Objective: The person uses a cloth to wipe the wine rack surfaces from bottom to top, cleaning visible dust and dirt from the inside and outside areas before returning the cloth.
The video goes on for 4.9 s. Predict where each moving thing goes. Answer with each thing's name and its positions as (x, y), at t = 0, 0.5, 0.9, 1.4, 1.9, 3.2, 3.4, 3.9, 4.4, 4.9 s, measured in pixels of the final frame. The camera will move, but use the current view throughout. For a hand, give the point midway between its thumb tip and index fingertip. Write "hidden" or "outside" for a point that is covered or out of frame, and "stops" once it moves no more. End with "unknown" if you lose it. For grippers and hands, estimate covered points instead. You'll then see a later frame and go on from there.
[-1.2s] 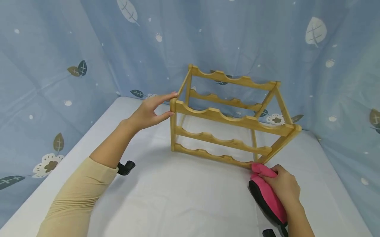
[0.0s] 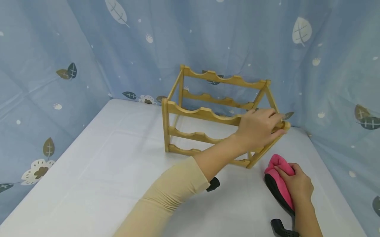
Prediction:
wooden wine rack: (219, 117) (218, 119) (220, 123) (227, 125) (234, 127) (210, 118) stops
pink cloth with black trim: (280, 182) (280, 183) (280, 184) (280, 183) (281, 185) (279, 181) (273, 180) (193, 159) (174, 148) (173, 158)
left hand: (287, 126) (287, 132) (284, 149) (265, 163) (227, 158) (170, 121) (169, 121) (168, 121) stops
right hand: (284, 169) (283, 168) (283, 168) (283, 169) (284, 168) (281, 162) (274, 162) (193, 144) (171, 130) (170, 141)

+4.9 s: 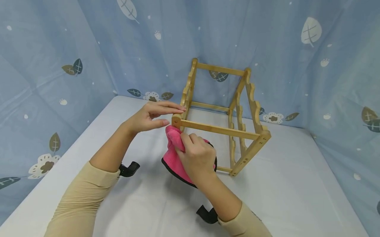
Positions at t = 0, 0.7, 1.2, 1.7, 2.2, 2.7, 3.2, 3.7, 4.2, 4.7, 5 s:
pink cloth with black trim: (179, 157) (183, 175) (185, 179) (199, 183) (243, 172) (264, 167) (260, 175) (252, 188) (248, 198) (226, 183) (199, 166)
right hand: (177, 140) (175, 160) (175, 170) (188, 169) (244, 157) (271, 150) (261, 159) (246, 174) (238, 184) (223, 173) (198, 156)

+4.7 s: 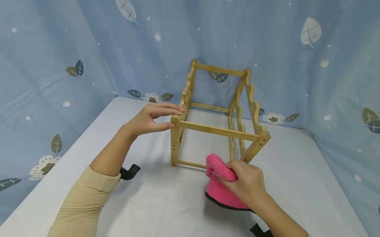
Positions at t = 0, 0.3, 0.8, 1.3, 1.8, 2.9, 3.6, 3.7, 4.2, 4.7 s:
pink cloth with black trim: (224, 184) (197, 167) (179, 152) (190, 153) (214, 158) (230, 169) (187, 190) (187, 190) (189, 187) (194, 188)
right hand: (221, 174) (196, 156) (181, 138) (197, 138) (224, 143) (239, 155) (182, 175) (181, 176) (185, 171) (191, 172)

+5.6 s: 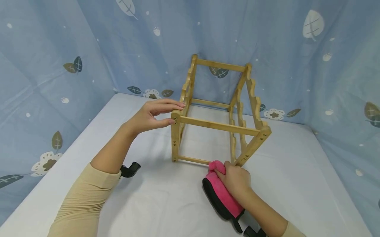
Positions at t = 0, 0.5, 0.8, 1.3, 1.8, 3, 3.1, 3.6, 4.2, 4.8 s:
wooden wine rack: (217, 114) (216, 114) (216, 114) (218, 114) (218, 114) (229, 120) (232, 121) (242, 121) (231, 112) (221, 105)
pink cloth with black trim: (221, 192) (234, 197) (243, 199) (281, 186) (286, 181) (285, 182) (285, 182) (286, 182) (285, 181) (282, 178)
left hand: (177, 117) (177, 117) (176, 116) (191, 113) (261, 127) (267, 155) (261, 155) (214, 133) (180, 103) (170, 88)
right hand: (221, 175) (234, 178) (242, 179) (290, 169) (298, 168) (298, 169) (298, 169) (299, 169) (298, 169) (292, 163)

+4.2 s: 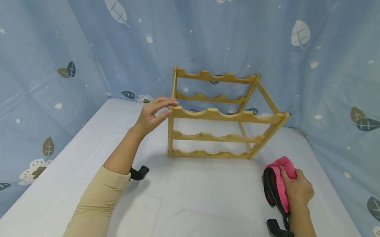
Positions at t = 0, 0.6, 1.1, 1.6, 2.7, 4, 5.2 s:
wooden wine rack: (222, 116) (213, 109) stops
pink cloth with black trim: (277, 184) (274, 181) (249, 159) (203, 132) (163, 129) (166, 162) (226, 146)
left hand: (172, 108) (162, 93) (162, 94) (162, 93) (160, 92) (163, 95) (162, 96)
right hand: (290, 172) (283, 166) (251, 144) (199, 115) (161, 111) (163, 147) (230, 130)

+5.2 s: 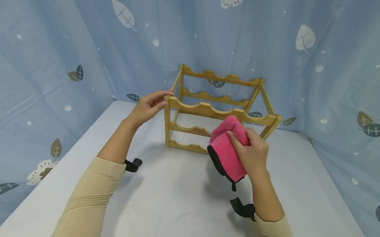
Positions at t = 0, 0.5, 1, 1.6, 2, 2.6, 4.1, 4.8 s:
pink cloth with black trim: (228, 149) (274, 145) (269, 149) (262, 167) (259, 178) (256, 182) (170, 128) (172, 128)
right hand: (233, 134) (286, 127) (279, 135) (265, 150) (254, 162) (249, 167) (169, 114) (180, 112)

